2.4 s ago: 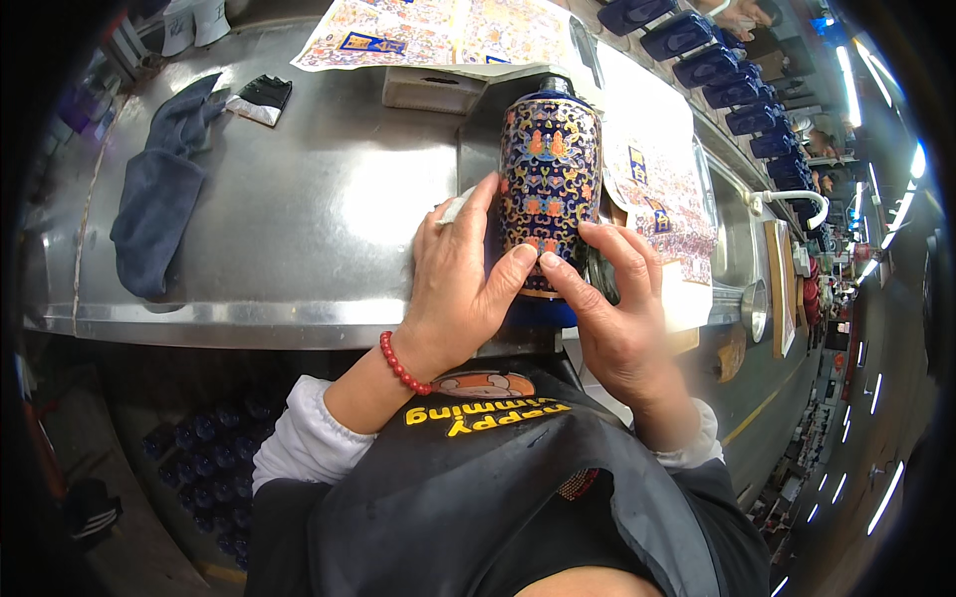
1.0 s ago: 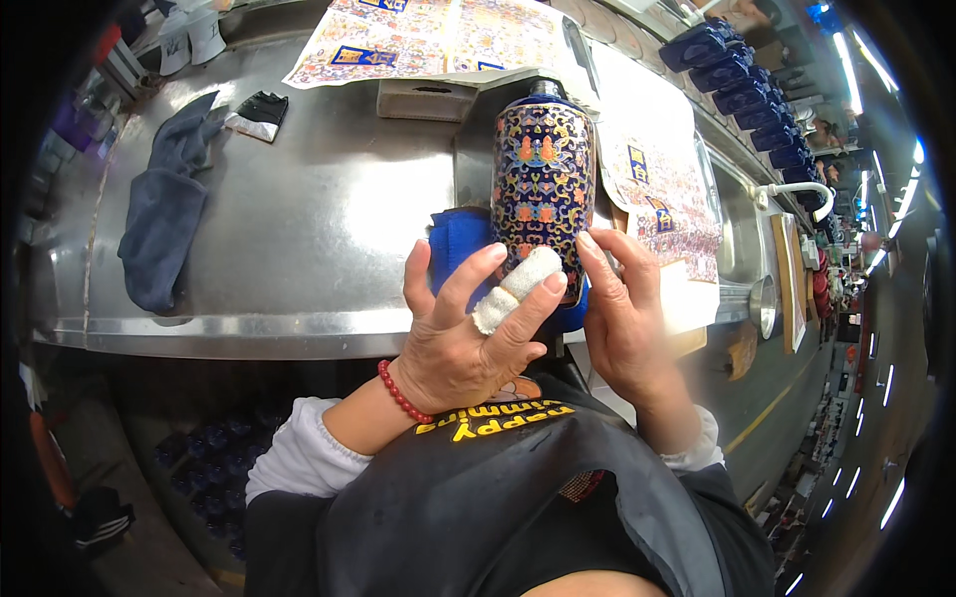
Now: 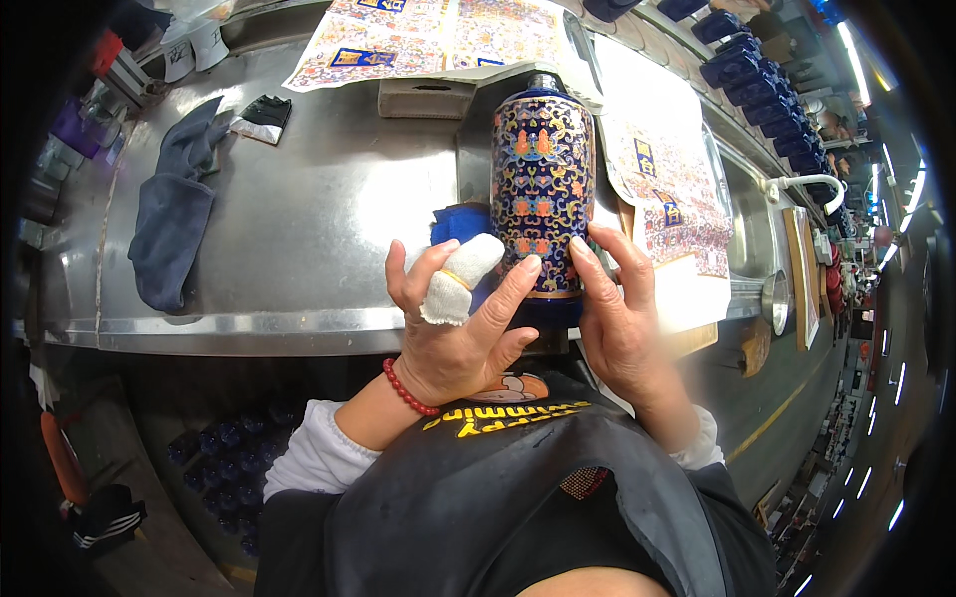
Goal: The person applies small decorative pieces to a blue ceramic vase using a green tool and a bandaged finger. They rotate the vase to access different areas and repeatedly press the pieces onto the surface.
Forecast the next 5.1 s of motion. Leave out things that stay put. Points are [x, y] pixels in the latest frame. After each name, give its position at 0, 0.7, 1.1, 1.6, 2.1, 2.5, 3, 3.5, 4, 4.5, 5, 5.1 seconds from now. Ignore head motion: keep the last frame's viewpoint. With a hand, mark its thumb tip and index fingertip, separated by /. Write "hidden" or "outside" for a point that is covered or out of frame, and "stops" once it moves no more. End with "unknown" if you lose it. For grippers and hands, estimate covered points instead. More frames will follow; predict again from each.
green scraper tool: [605, 264] [608, 289] [609, 274] [606, 271] [607, 276] [609, 302] [604, 304] [605, 296] [607, 289] [608, 281] [616, 248] [617, 240]
left hand: [536, 331]/[527, 271] [521, 334]/[529, 300] [520, 327]/[531, 288] [525, 317]/[532, 280] [517, 327]/[524, 291] [506, 336]/[511, 297] [509, 336]/[505, 285] [531, 355]/[497, 268] [530, 339]/[505, 256] [539, 328]/[516, 249] [558, 349]/[543, 247] [557, 333]/[525, 210]
right hand: [595, 303]/[570, 246] [579, 313]/[554, 280] [583, 299]/[558, 265] [588, 297]/[560, 260] [592, 300]/[560, 260] [583, 320]/[555, 289] [577, 322]/[550, 294] [601, 310]/[574, 267] [597, 309]/[571, 264] [593, 305]/[568, 259] [603, 278]/[575, 226] [605, 273]/[579, 214]

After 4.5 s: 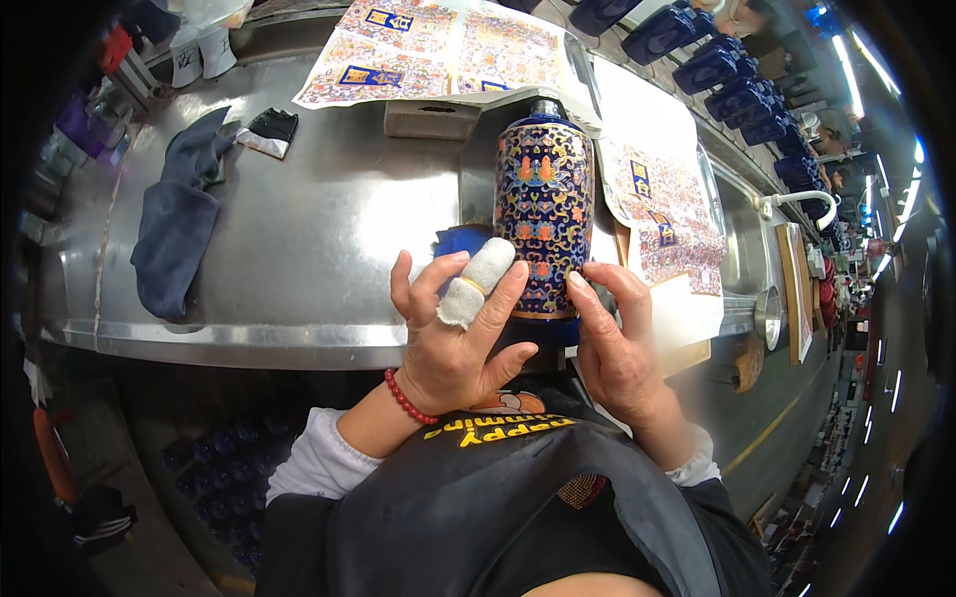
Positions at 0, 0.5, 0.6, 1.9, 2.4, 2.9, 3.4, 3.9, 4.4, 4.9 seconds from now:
green scraper tool: [605, 301] [612, 270] [614, 262] [614, 193] [613, 161] [616, 170] [608, 177] [585, 120] [622, 169] [601, 203]
left hand: [538, 347]/[517, 270] [557, 367]/[543, 268] [556, 351]/[526, 233] [589, 280]/[553, 159] [580, 225]/[540, 134] [571, 220]/[531, 136] [582, 293]/[532, 145] [570, 258]/[521, 138] [536, 328]/[555, 225] [550, 293]/[495, 149]
right hand: [590, 324]/[567, 280] [599, 299]/[574, 248] [602, 293]/[578, 237] [607, 232]/[576, 166] [608, 201]/[579, 139] [604, 202]/[586, 143] [597, 209]/[582, 144] [597, 134]/[591, 87] [619, 176]/[613, 132] [556, 239]/[573, 164]

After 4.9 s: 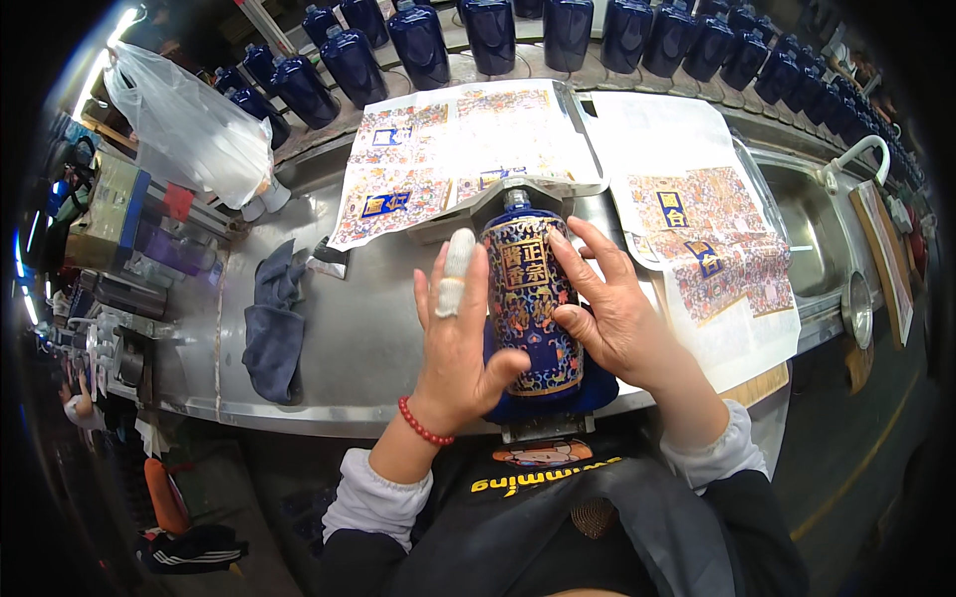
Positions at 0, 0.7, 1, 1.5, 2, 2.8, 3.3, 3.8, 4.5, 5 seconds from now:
green scraper tool: [592, 270] [593, 299] [594, 312] [595, 332] [594, 336] [604, 360] [609, 367] [595, 368] [601, 350] [598, 282]
left hand: [543, 370]/[478, 253] [539, 352]/[498, 245] [547, 369]/[508, 247] [544, 378]/[509, 248] [544, 393]/[503, 251] [549, 424]/[544, 366] [536, 387]/[483, 313] [522, 392]/[534, 357] [527, 419]/[497, 308] [554, 366]/[495, 244]
right hand: [555, 316]/[553, 242] [568, 323]/[565, 241] [558, 371]/[560, 258] [561, 381]/[562, 261] [560, 385]/[565, 263] [583, 405]/[576, 322] [584, 392]/[589, 319] [579, 383]/[578, 322] [575, 384]/[574, 306] [564, 338]/[553, 259]

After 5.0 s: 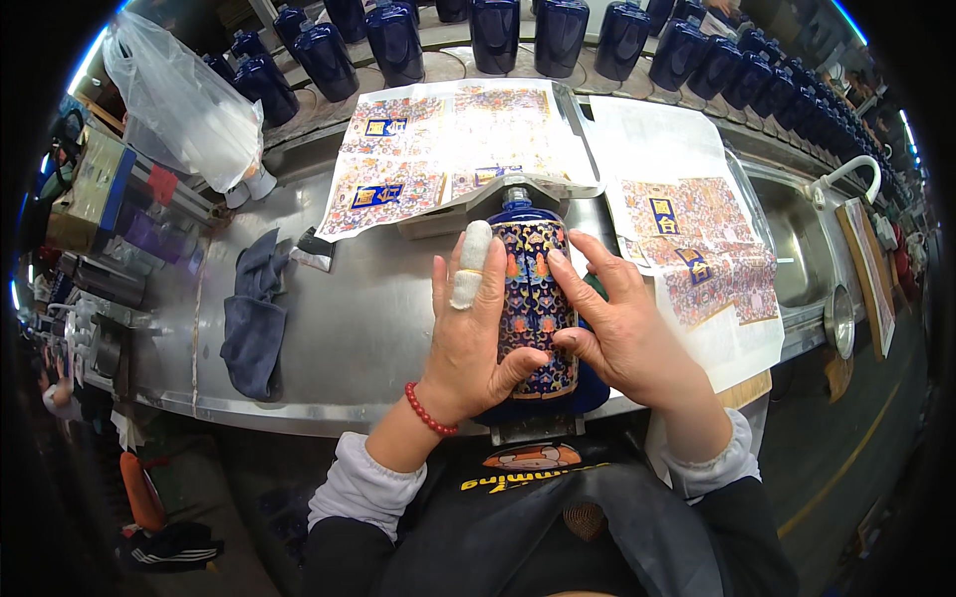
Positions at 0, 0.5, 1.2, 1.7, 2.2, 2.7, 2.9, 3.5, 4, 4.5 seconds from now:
green scraper tool: [595, 285] [589, 254] [591, 245] [631, 248] [615, 214] [617, 202] [633, 206] [642, 207] [611, 197] [554, 177]
left hand: [550, 368]/[492, 242] [552, 359]/[497, 232] [551, 358]/[497, 233] [501, 259]/[508, 219] [496, 255]/[507, 229] [548, 277]/[519, 206] [538, 251]/[512, 204] [482, 244]/[493, 222] [494, 250]/[504, 227] [488, 249]/[494, 226]
right hand: [558, 340]/[552, 260] [550, 305]/[537, 234] [554, 295]/[539, 221] [610, 268]/[594, 194] [616, 201]/[599, 171] [614, 186]/[594, 158] [627, 184]/[612, 161] [638, 188]/[623, 171] [605, 187]/[588, 164] [540, 178]/[514, 156]

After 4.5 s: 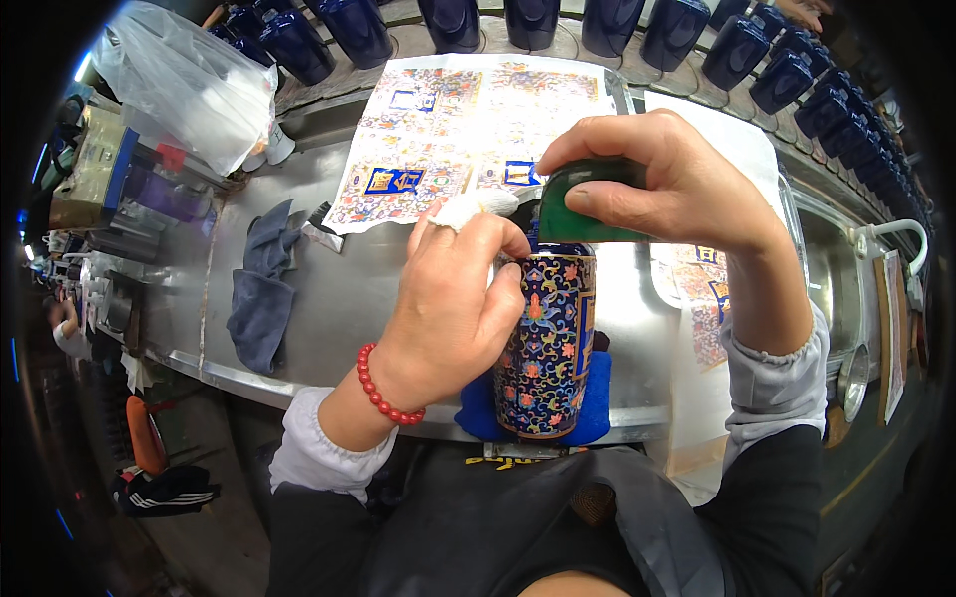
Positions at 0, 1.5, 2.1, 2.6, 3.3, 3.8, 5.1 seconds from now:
green scraper tool: [595, 206] [577, 198] [629, 233] [607, 265] [612, 264] [614, 255] [607, 274]
left hand: [506, 274]/[516, 251] [523, 274]/[515, 249] [526, 247]/[514, 239] [515, 243]/[510, 229] [524, 247]/[512, 226] [503, 268]/[514, 236] [514, 355]/[487, 273]
right hand: [578, 205]/[551, 171] [550, 201]/[518, 172] [650, 240]/[617, 204] [595, 301]/[555, 257] [602, 301]/[561, 252] [600, 293]/[558, 243] [599, 311]/[555, 257]

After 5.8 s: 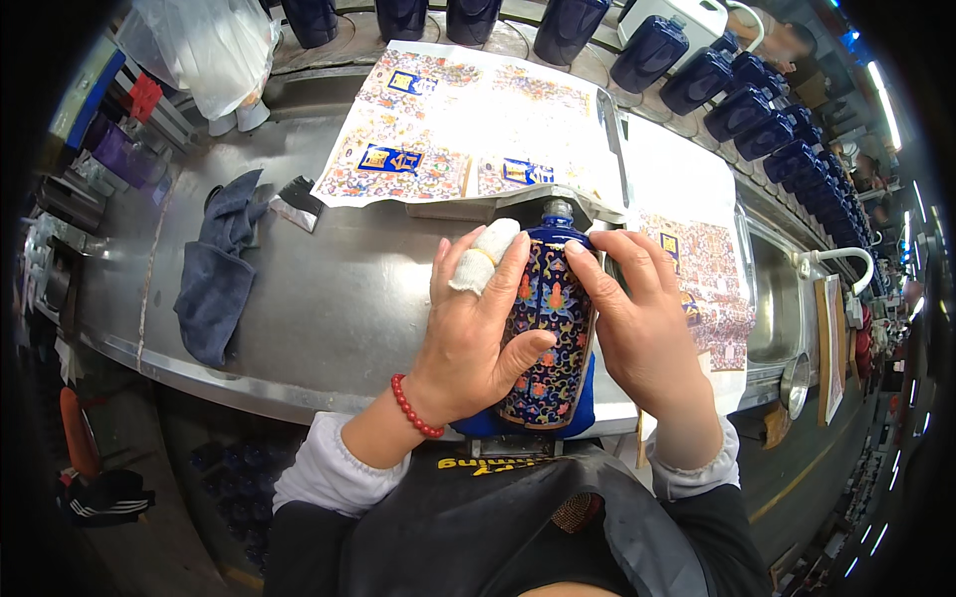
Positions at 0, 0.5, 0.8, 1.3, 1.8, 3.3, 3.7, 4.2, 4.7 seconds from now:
green scraper tool: [614, 270] [615, 272] [608, 273] [608, 273] [606, 273] [613, 291] [609, 317] stops
left hand: [558, 348]/[522, 239] [558, 358]/[511, 236] [562, 364]/[512, 240] [569, 368]/[519, 244] [572, 372]/[523, 243] [551, 444]/[512, 285] [538, 446]/[514, 295] [547, 454]/[526, 295] [553, 439]/[526, 282]
right hand: [601, 305]/[572, 251] [601, 307]/[572, 252] [595, 309]/[562, 253] [593, 313]/[563, 254] [591, 313]/[563, 253] [598, 326]/[578, 263] [601, 353]/[575, 288] [588, 355]/[566, 291] [582, 357]/[565, 291]

